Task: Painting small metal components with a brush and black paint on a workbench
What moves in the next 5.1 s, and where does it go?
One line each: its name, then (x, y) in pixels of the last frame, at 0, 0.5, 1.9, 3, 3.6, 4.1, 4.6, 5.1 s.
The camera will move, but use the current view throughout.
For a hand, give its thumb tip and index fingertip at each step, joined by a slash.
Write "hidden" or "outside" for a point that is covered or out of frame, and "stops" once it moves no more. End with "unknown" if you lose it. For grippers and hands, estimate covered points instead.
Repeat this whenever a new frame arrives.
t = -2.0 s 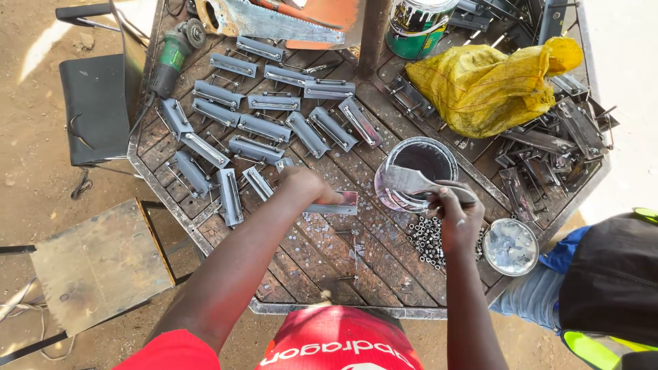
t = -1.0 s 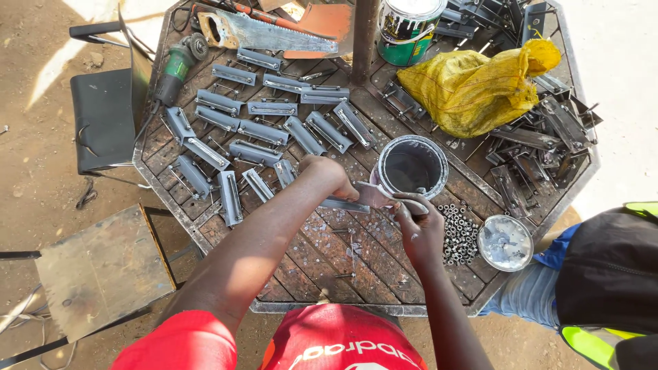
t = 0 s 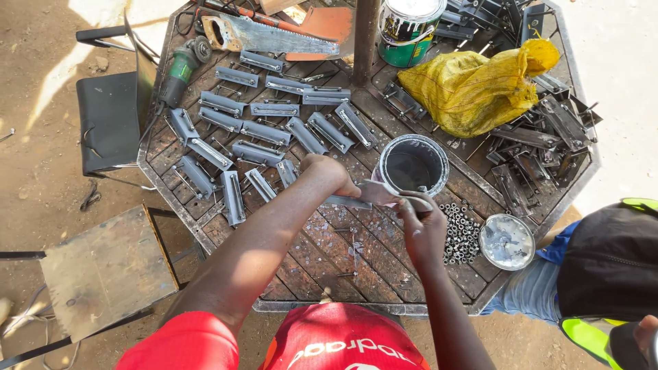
paintbrush: (389, 196) (426, 199) (397, 205) (393, 210) (387, 233) (432, 170) (431, 158) (431, 158)
flat metal bracket plate: (347, 201) (348, 164) (350, 161) (349, 164) (344, 169) (319, 231) (309, 208) (310, 217)
metal U-bolt: (354, 252) (354, 252) (354, 252) (354, 252) (354, 252) (354, 252) (354, 252) (352, 238)
left hand: (358, 196)/(328, 181) (361, 190)/(322, 162) (349, 192)/(323, 153) (352, 195)/(324, 151) (345, 195)/(316, 170) (323, 224)/(312, 242) (312, 195)/(312, 223) (292, 209)/(304, 243)
right hand: (404, 204)/(400, 197) (457, 210)/(448, 212) (404, 220)/(402, 203) (409, 239)/(395, 216) (400, 251)/(386, 237) (431, 191)/(430, 175) (409, 202)/(412, 193) (350, 255)/(360, 251)

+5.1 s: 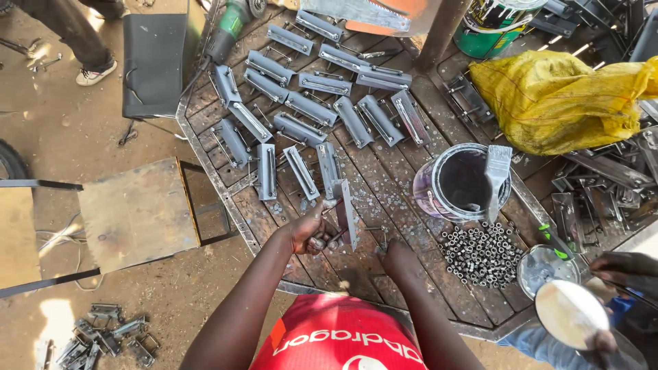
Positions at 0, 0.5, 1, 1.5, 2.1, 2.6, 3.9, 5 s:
flat metal bracket plate: (347, 214) (352, 216) (364, 225) (365, 232) (363, 234) (361, 232) (382, 235) (359, 199)
metal U-bolt: (383, 238) (413, 213) (393, 240) (380, 240) (372, 246) (365, 250) (379, 240) (357, 200)
left hand: (330, 202)/(336, 239) (334, 206)/(343, 244) (347, 208)/(353, 251) (351, 218)/(353, 255) (353, 221)/(352, 257) (353, 214)/(352, 251) (368, 215)/(369, 256) (344, 181)/(353, 217)
right hand: (378, 255)/(388, 252) (407, 222)/(393, 222) (390, 242)/(381, 249) (374, 257)/(376, 269) (370, 254)/(376, 260) (372, 247)/(371, 234) (390, 239)/(424, 218) (502, 195)/(521, 193)

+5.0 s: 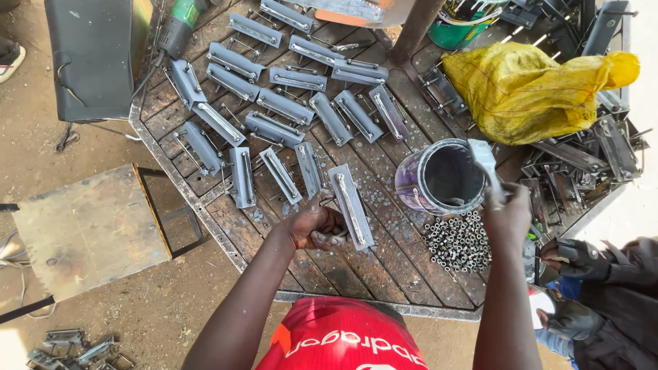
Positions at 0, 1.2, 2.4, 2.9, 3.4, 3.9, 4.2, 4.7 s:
paintbrush: (487, 168) (435, 175) (481, 207) (481, 175) stops
flat metal bracket plate: (352, 207) (372, 234) (365, 212) (357, 215) (370, 240) (359, 245) (353, 235) (353, 176)
metal U-bolt: (351, 209) (371, 236) (363, 213) (356, 216) (370, 241) (358, 245) (353, 235) (353, 177)
left hand: (334, 189)/(346, 226) (355, 211)/(359, 257) (343, 188)/(358, 238) (338, 193)/(351, 238) (360, 225)/(363, 264) (346, 228)/(351, 272) (331, 211)/(343, 252) (300, 216)/(308, 223)
right hand: (487, 192)/(503, 188) (467, 164)/(454, 168) (510, 224)/(500, 215) (465, 224)/(474, 193) (370, 258)/(377, 230) (357, 252)/(363, 230) (352, 241)/(358, 218) (352, 178)/(356, 169)

